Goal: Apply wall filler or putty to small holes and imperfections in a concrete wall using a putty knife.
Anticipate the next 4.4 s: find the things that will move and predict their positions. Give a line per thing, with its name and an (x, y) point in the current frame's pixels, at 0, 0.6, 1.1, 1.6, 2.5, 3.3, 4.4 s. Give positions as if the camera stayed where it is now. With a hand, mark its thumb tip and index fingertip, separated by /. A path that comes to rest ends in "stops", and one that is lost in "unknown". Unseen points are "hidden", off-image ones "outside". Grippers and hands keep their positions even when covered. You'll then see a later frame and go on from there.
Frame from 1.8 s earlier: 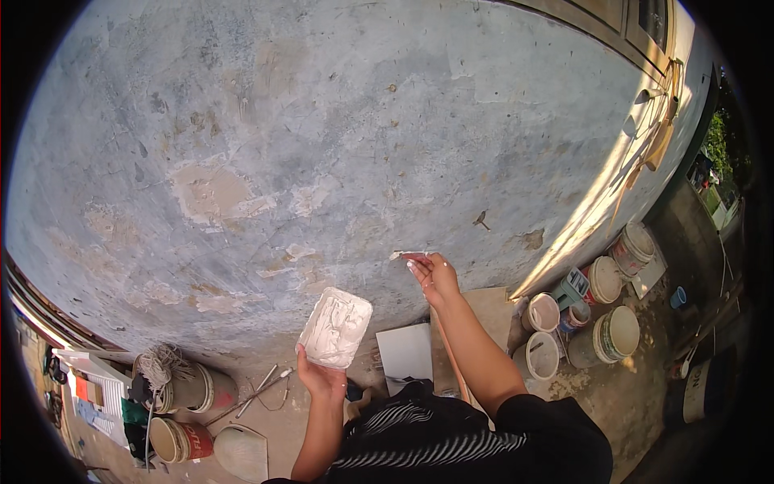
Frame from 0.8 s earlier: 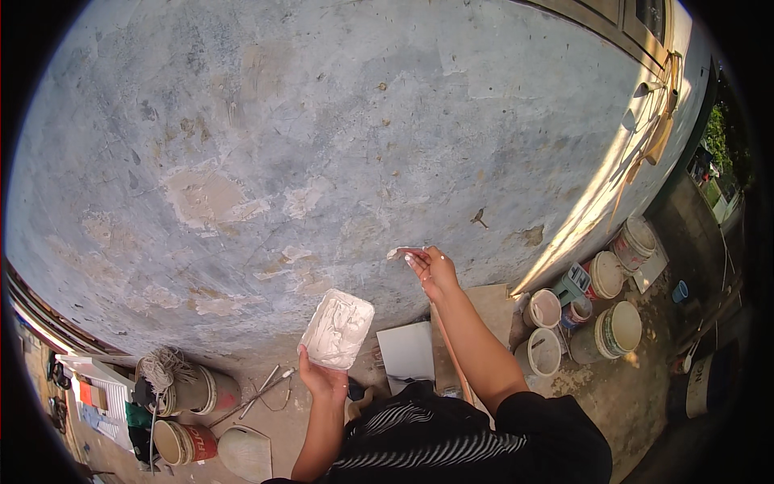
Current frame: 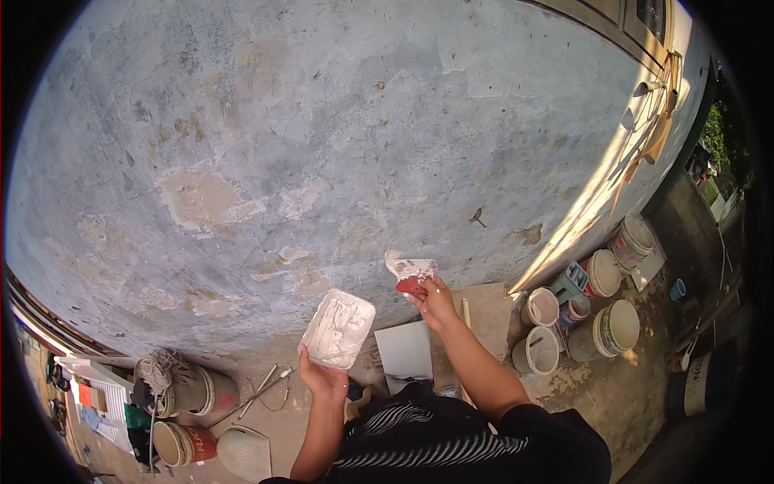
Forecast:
red putty knife: (411, 273) (415, 256) (409, 270) (411, 261) (430, 275) (438, 241) (434, 243)
right hand: (422, 281)/(420, 276) (428, 267)/(424, 262) (419, 278)/(417, 273) (424, 275)/(420, 270) (443, 285)/(440, 280) (461, 241)/(458, 241) (458, 237)/(454, 239)

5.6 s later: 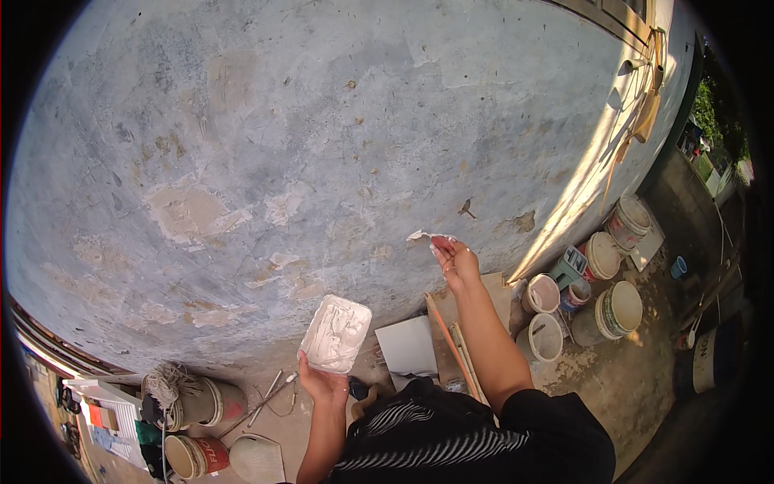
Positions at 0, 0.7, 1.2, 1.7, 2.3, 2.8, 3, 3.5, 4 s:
red putty knife: (433, 238) (432, 252) (449, 238) (428, 244) (428, 256) (439, 240) (430, 243) (426, 283) (423, 243)
right hand: (451, 240)/(445, 238) (445, 254)/(440, 250) (459, 252)/(455, 246) (446, 253)/(441, 250) (442, 260)/(437, 257) (452, 252)/(449, 247) (439, 254)/(438, 250) (437, 285)/(436, 284) (438, 253)/(437, 248)

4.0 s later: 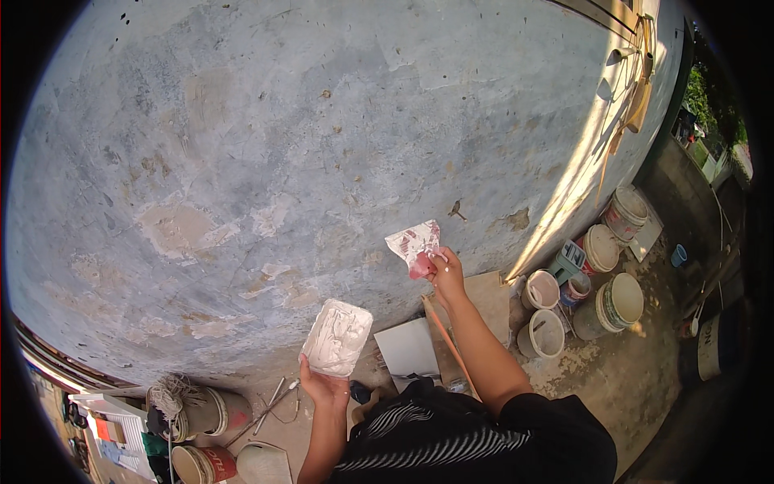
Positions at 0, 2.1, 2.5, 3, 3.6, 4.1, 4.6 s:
red putty knife: (416, 247) (402, 254) (407, 273) (409, 245) (412, 235) (419, 308) (408, 243)
right hand: (431, 256)/(430, 251) (418, 264)/(417, 255) (421, 282)/(421, 278) (425, 255)/(424, 252) (425, 246)/(424, 243) (431, 309)/(429, 308) (422, 253)/(421, 251)

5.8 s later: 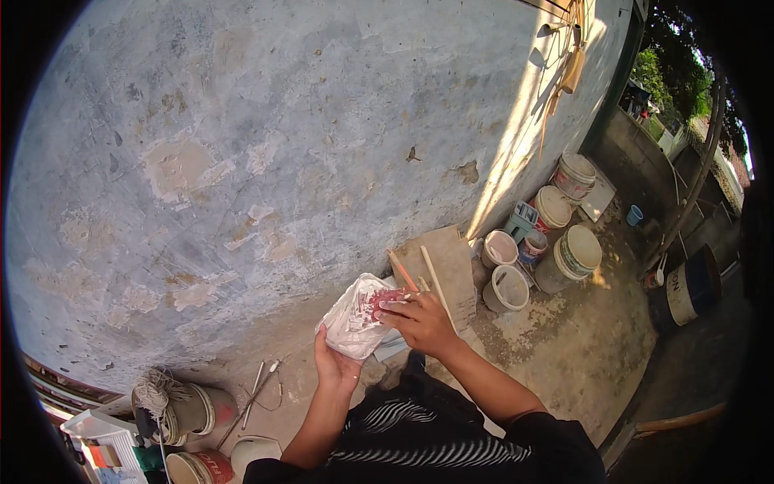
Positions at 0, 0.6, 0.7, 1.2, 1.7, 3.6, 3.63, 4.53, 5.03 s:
white rectangular tub of putty: (358, 316) (341, 319) (339, 319) (318, 318) (322, 320) (341, 287) (344, 282) (365, 279) hidden
red putty knife: (380, 304) (373, 330) (374, 329) (385, 315) (369, 312) (441, 247) (443, 244) (430, 205) (425, 209)
left hand: (319, 325)/(343, 309) (304, 332)/(325, 316) (301, 333)/(322, 316) (286, 334)/(306, 317) (289, 341)/(305, 319) (311, 303)/(324, 288) (314, 298)/(326, 284) (348, 297)/(348, 285) unknown
right hand: (401, 318)/(386, 312) (401, 344)/(379, 342) (400, 344)/(378, 342) (413, 327)/(393, 324) (391, 304)/(383, 302) (457, 251)/(452, 250) (457, 248)/(452, 247) (441, 201)/(438, 202) (435, 202)/(431, 204)

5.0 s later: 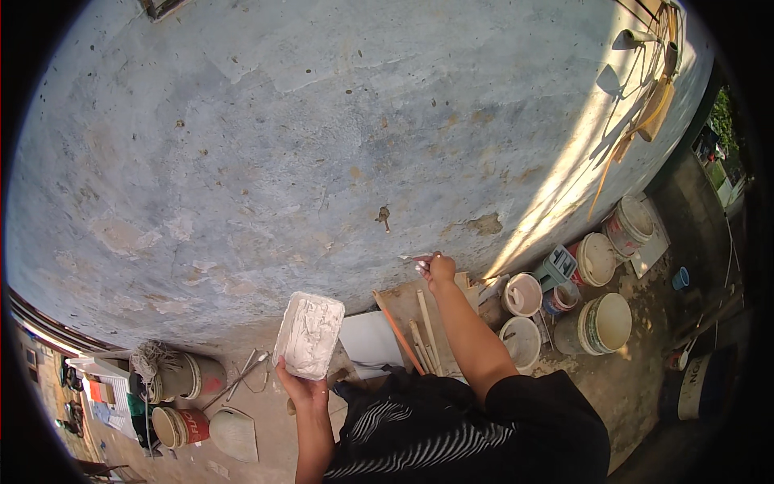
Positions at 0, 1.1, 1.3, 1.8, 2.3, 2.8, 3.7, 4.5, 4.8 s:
white rectangular tub of putty: hidden hidden hidden (294, 341) (298, 339) (302, 337) (309, 334) (293, 347) (297, 342)

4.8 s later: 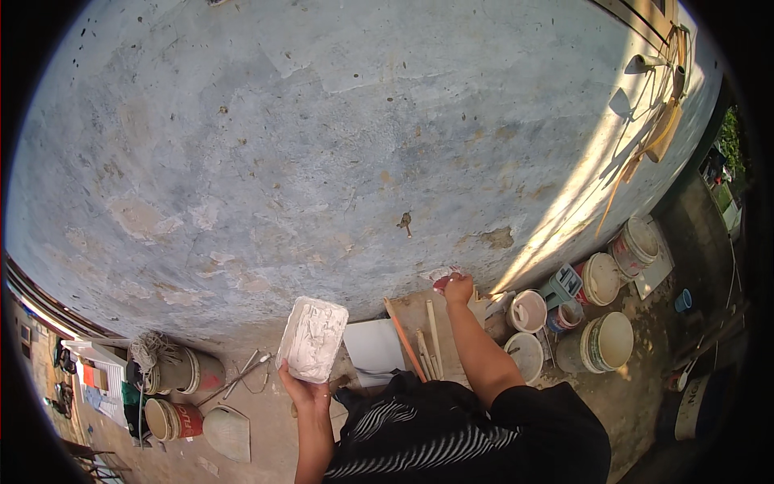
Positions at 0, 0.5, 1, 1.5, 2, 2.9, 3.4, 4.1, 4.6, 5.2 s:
white rectangular tub of putty: (312, 339) (322, 333) (321, 331) (321, 329) (352, 317) (349, 323) (355, 318) (353, 321) (347, 324) (347, 330)
red putty knife: (445, 280) (456, 272) (435, 276) (443, 275) (439, 283) (384, 312) (399, 299) (377, 303) (355, 344) (361, 337)
right hand: (453, 271)/(457, 274) (459, 265)/(462, 268) (447, 268)/(450, 269) (452, 277)/(454, 275) (455, 294)/(454, 284) (399, 324)/(394, 316) (407, 303)/(403, 293) (395, 305)/(393, 296) (369, 347)/(364, 337) (370, 339)/(367, 334)

